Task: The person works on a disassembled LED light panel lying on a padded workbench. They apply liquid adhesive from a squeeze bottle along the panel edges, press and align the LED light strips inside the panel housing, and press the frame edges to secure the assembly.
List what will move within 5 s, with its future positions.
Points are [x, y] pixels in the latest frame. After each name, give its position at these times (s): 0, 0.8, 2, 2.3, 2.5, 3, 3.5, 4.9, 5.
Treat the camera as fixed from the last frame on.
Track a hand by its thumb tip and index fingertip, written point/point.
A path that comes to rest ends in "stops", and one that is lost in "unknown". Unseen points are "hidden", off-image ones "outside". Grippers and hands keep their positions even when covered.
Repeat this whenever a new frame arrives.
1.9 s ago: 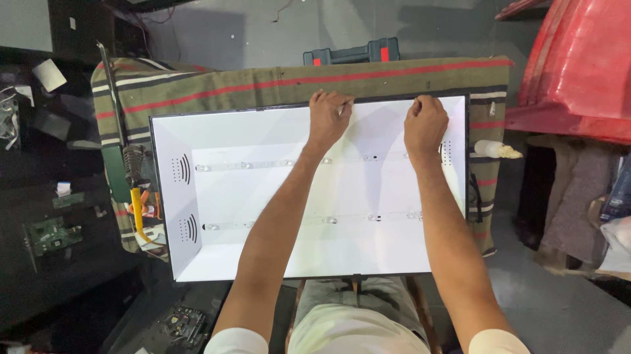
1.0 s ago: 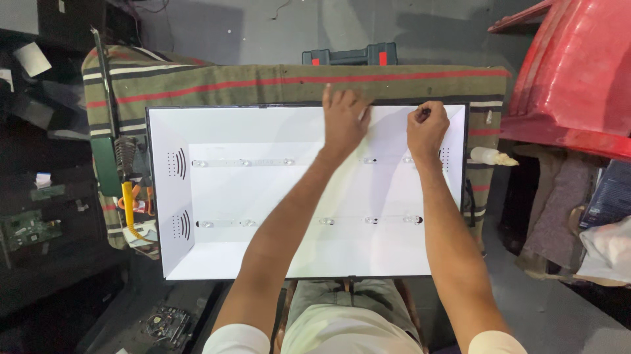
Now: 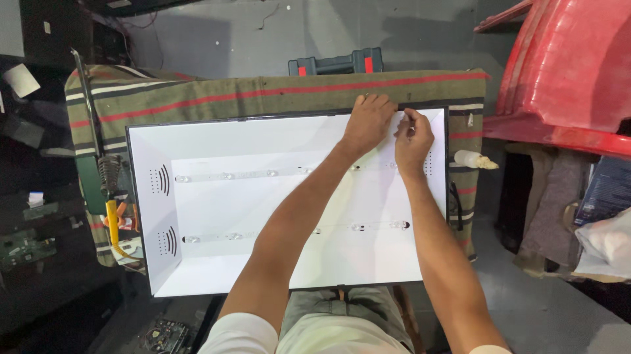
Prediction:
thin black tape strip: hidden [380, 111] [376, 115] [375, 114] [376, 113] [365, 111] [321, 145] [276, 111] [277, 112]
small wad of black tape: [409, 126] [398, 121] [384, 121] [389, 122] [392, 122] [375, 123] [388, 129] [376, 127] [384, 130]
left hand: [388, 116]/[393, 111] [376, 116]/[381, 106] [374, 120]/[377, 113] [371, 122]/[375, 112] [371, 118]/[375, 112] [365, 112]/[366, 108] [315, 146]/[318, 143] [277, 111]/[279, 112] [276, 110]/[279, 111]
right hand: [405, 119]/[404, 111] [390, 110]/[390, 112] [378, 117]/[380, 112] [380, 110]/[379, 113] [383, 111]/[379, 112] [368, 118]/[371, 111] [380, 121]/[383, 116] [369, 113]/[370, 113] [376, 112]/[377, 112]

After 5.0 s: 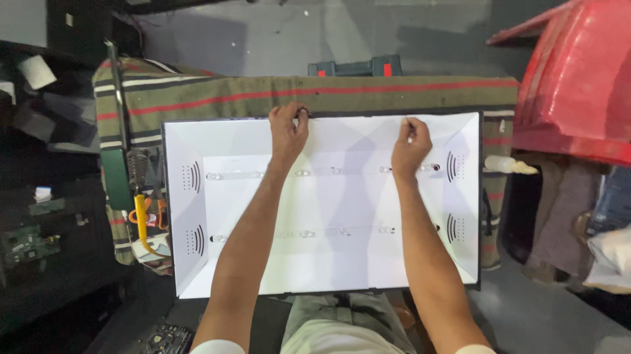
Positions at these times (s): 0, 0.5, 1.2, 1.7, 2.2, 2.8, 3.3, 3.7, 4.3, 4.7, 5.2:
thin black tape strip: [305, 112] [301, 120] [304, 121] [313, 121] [325, 116] [327, 119] [333, 120] [341, 120] [339, 112] [334, 109] [334, 92]
small wad of black tape: [411, 134] [408, 124] [404, 122] [402, 122] [404, 124] [409, 129] [406, 120] [401, 115] [415, 113] [421, 106] [422, 90]
left hand: [304, 110]/[306, 112] [297, 117]/[299, 112] [299, 118]/[302, 112] [309, 118]/[311, 114] [320, 111]/[322, 111] [325, 113]/[327, 112] [331, 112]/[334, 110] [340, 112]/[343, 109] [336, 107]/[337, 104] [331, 107]/[333, 102] [331, 87]/[333, 85]
right hand: [404, 116]/[405, 116] [401, 114]/[404, 110] [399, 113]/[401, 108] [394, 110]/[397, 111] [396, 110]/[400, 106] [402, 113]/[405, 111] [403, 110]/[404, 110] [398, 105]/[404, 105] [406, 109]/[410, 107] [413, 105]/[417, 99] [409, 89]/[412, 86]

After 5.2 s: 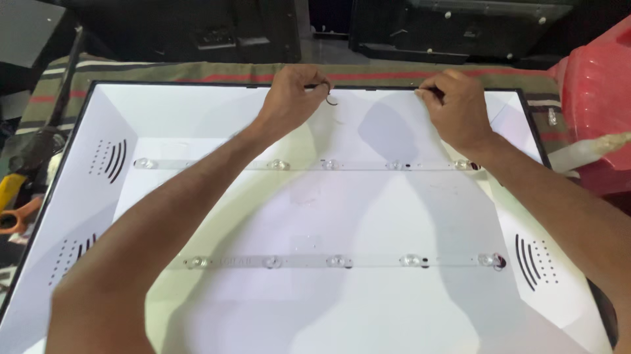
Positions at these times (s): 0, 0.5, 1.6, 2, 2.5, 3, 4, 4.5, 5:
thin black tape strip: [328, 96] [347, 81] [409, 67] [404, 49] [403, 47] [406, 46] [395, 50] [390, 52] [402, 44]
small wad of black tape: [435, 93] [424, 71] [423, 66] [414, 72] [412, 66] [416, 60] [392, 57] [405, 39] [437, 58]
left hand: [325, 88]/[328, 90] [344, 68]/[347, 64] [404, 75]/[408, 76] [403, 65]/[400, 63] [400, 63]/[402, 58] [398, 68]/[396, 68] [390, 61]/[386, 59] [387, 69]/[389, 67] [380, 74]/[391, 76]
right hand: [419, 94]/[422, 92] [411, 71]/[415, 71] [416, 69]/[411, 71] [404, 85]/[405, 70] [401, 72]/[403, 65] [403, 63]/[401, 66] [393, 68]/[390, 65] [395, 41]/[397, 49] [427, 64]/[421, 66]

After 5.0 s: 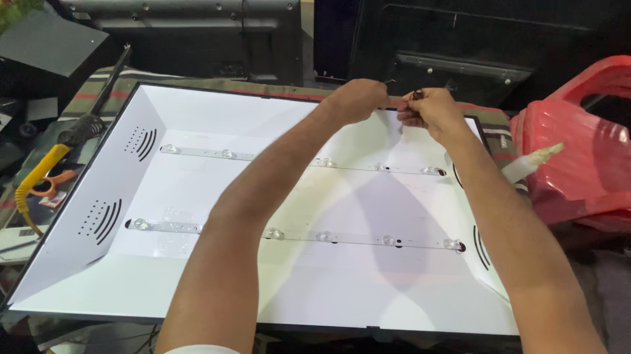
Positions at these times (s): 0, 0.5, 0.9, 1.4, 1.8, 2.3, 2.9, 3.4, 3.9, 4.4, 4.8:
small wad of black tape: [416, 95] [412, 98] [411, 100] [415, 101] [417, 95] [415, 92] [412, 105] [388, 161] [385, 146] [376, 148] [375, 151]
left hand: [369, 105]/[379, 108] [362, 106]/[367, 106] [363, 107]/[376, 106] [362, 106]/[375, 105] [357, 109]/[374, 103] [354, 96]/[362, 97] [357, 81]/[358, 86] [335, 160]/[343, 162] [332, 138]/[331, 128] [345, 138]/[344, 143] [343, 143]/[344, 147]
right hand: [408, 99]/[403, 101] [405, 97]/[400, 106] [403, 99]/[399, 107] [406, 101]/[403, 107] [411, 95]/[403, 101] [410, 98]/[405, 89] [402, 96]/[408, 100] [387, 149]/[380, 151] [375, 134]/[379, 130] [370, 137]/[374, 133] [369, 139]/[370, 137]

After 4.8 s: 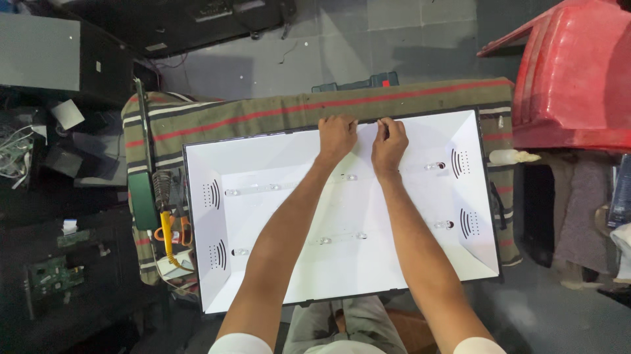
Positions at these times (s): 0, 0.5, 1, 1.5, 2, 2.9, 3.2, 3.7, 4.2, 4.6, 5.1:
small wad of black tape: [385, 130] [395, 133] [389, 133] [385, 128] [393, 128] [404, 131] [390, 131] [380, 127] [381, 127] [395, 130] [388, 129]
left hand: [355, 120]/[357, 122] [357, 121]/[359, 123] [358, 122]/[360, 125] [362, 122]/[362, 126] [375, 129]/[377, 120] [383, 123]/[386, 121] [379, 119]/[378, 118] [376, 118]/[378, 114] [373, 129]/[377, 121] [373, 123]/[370, 121] [357, 107]/[354, 105]
right hand: [379, 119]/[381, 116] [385, 121]/[387, 121] [386, 124]/[388, 117] [385, 122]/[388, 121] [384, 121]/[389, 120] [394, 119]/[395, 117] [379, 125]/[385, 121] [378, 120]/[378, 118] [382, 115]/[380, 128] [388, 120]/[383, 119] [376, 121]/[382, 120]

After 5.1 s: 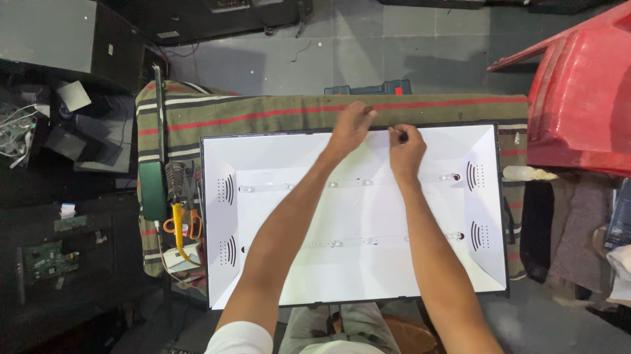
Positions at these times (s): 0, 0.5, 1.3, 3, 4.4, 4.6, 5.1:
small wad of black tape: [402, 137] [353, 165] [307, 187] hidden hidden hidden hidden
left hand: [375, 112]/[372, 110] [350, 162]/[354, 176] [297, 184]/[310, 198] [224, 151]/[221, 148] [302, 138]/[298, 124] [322, 138]/[317, 128] [311, 135]/[311, 133]
right hand: [391, 127]/[397, 127] [357, 157]/[352, 152] [306, 182]/[303, 182] [286, 5]/[294, 7] [388, 142]/[390, 136] [407, 140]/[409, 131] [398, 141]/[399, 131]

